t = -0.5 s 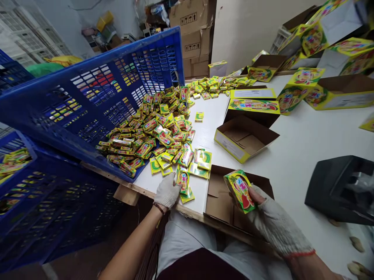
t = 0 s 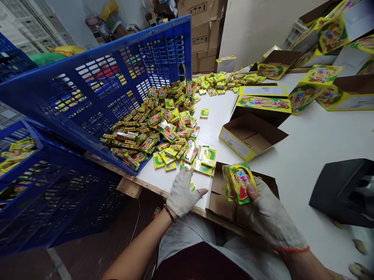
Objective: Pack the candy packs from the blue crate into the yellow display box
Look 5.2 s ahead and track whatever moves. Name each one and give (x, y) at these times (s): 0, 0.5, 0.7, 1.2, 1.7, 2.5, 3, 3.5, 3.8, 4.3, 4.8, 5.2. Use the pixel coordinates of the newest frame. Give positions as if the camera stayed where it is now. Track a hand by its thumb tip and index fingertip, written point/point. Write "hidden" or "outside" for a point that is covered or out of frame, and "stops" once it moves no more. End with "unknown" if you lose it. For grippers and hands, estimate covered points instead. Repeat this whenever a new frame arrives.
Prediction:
stack of yellow-green candy packs: (240, 183) (240, 191) (259, 192) (258, 190) (248, 198) (247, 186) (230, 200) (241, 188) (250, 187) (227, 208) (225, 215) (223, 207)
left hand: (205, 190)/(197, 174) (228, 218)/(218, 169) (196, 161)/(194, 154) (190, 164)/(185, 157) (204, 165)/(205, 157) (216, 167)/(217, 163) (221, 189)/(217, 175) (248, 210)/(237, 162) (251, 208)/(241, 157) (222, 179)/(216, 159) (215, 192)/(209, 178) (218, 198)/(212, 179)
right hand: (244, 180)/(238, 177) (254, 184)/(226, 189) (275, 187)/(257, 187) (276, 194)/(251, 181) (257, 201)/(232, 197) (250, 197)/(228, 174) (243, 212)/(232, 181) (237, 204)/(240, 170) (249, 210)/(248, 170) (232, 211)/(223, 199) unknown

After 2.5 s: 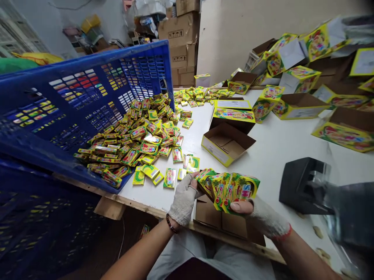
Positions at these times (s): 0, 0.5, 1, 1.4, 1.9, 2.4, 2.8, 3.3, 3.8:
stack of yellow-green candy packs: (228, 191) (216, 206) (225, 193) (231, 192) (214, 215) (212, 224) (210, 215) stops
yellow-green candy pack: (170, 178) (170, 178) (170, 178) (170, 178) (170, 178) (170, 178) (170, 178) (171, 176) (244, 200)
left hand: (198, 176)/(200, 172) (205, 198)/(201, 183) (230, 215)/(218, 169) (233, 213)/(220, 164) (205, 187)/(199, 167) (200, 201)/(195, 187) (204, 207)/(197, 187) (172, 181)/(166, 169) (220, 206)/(230, 179)
right hand: (229, 203)/(209, 182) (227, 218)/(215, 188) (221, 211)/(221, 176) (230, 216)/(228, 175) (217, 219)/(209, 207) unknown

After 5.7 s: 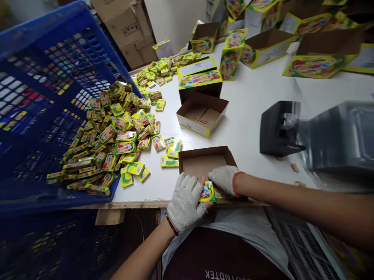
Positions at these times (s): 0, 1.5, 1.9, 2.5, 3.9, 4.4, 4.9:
stack of yellow-green candy packs: (206, 193) (187, 196) stops
stack of yellow-green candy packs: hidden hidden (164, 168) (156, 162) (149, 177) (153, 179) (199, 165)
left hand: (212, 202)/(207, 180) (152, 168)/(147, 163) (126, 172)/(134, 168) unknown

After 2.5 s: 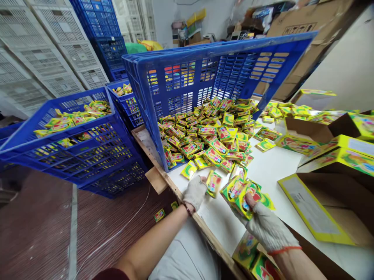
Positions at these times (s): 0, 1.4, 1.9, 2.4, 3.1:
stack of yellow-green candy packs: (245, 196) (215, 192) (210, 193) outside outside
right hand: (242, 190)/(241, 184) (210, 195)/(213, 181) (209, 213)/(210, 179) outside/(295, 233) (266, 233)/(266, 249)

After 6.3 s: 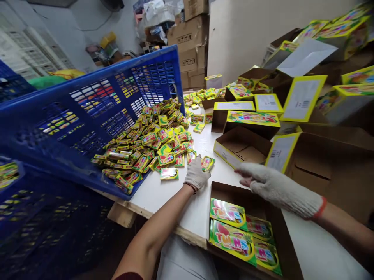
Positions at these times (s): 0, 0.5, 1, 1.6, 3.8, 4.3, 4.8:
stack of yellow-green candy packs: (207, 163) (205, 180) (178, 188) (179, 186) (171, 195) (172, 193) (226, 178)
left hand: (208, 172)/(202, 156) (171, 179)/(172, 172) (169, 164)/(171, 163) (169, 170)/(168, 174) (164, 179)/(166, 185) (155, 181)/(161, 176) (247, 244)/(240, 218)

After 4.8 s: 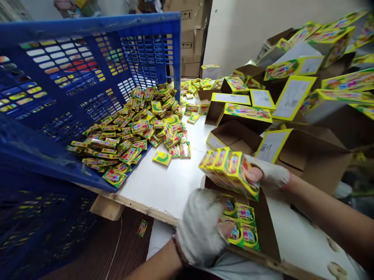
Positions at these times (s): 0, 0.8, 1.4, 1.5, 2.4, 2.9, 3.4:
stack of yellow-green candy packs: (229, 171) (228, 185) (220, 184) stops
left hand: (243, 232)/(235, 208) (244, 237)/(230, 205) (233, 215)/(228, 203) (230, 212)/(227, 196) (210, 180)/(202, 168) (185, 170)/(186, 160) (184, 162)/(180, 154)
right hand: (237, 177)/(209, 165) (228, 190)/(216, 185) (217, 183)/(216, 185) (214, 181)/(215, 185) unknown

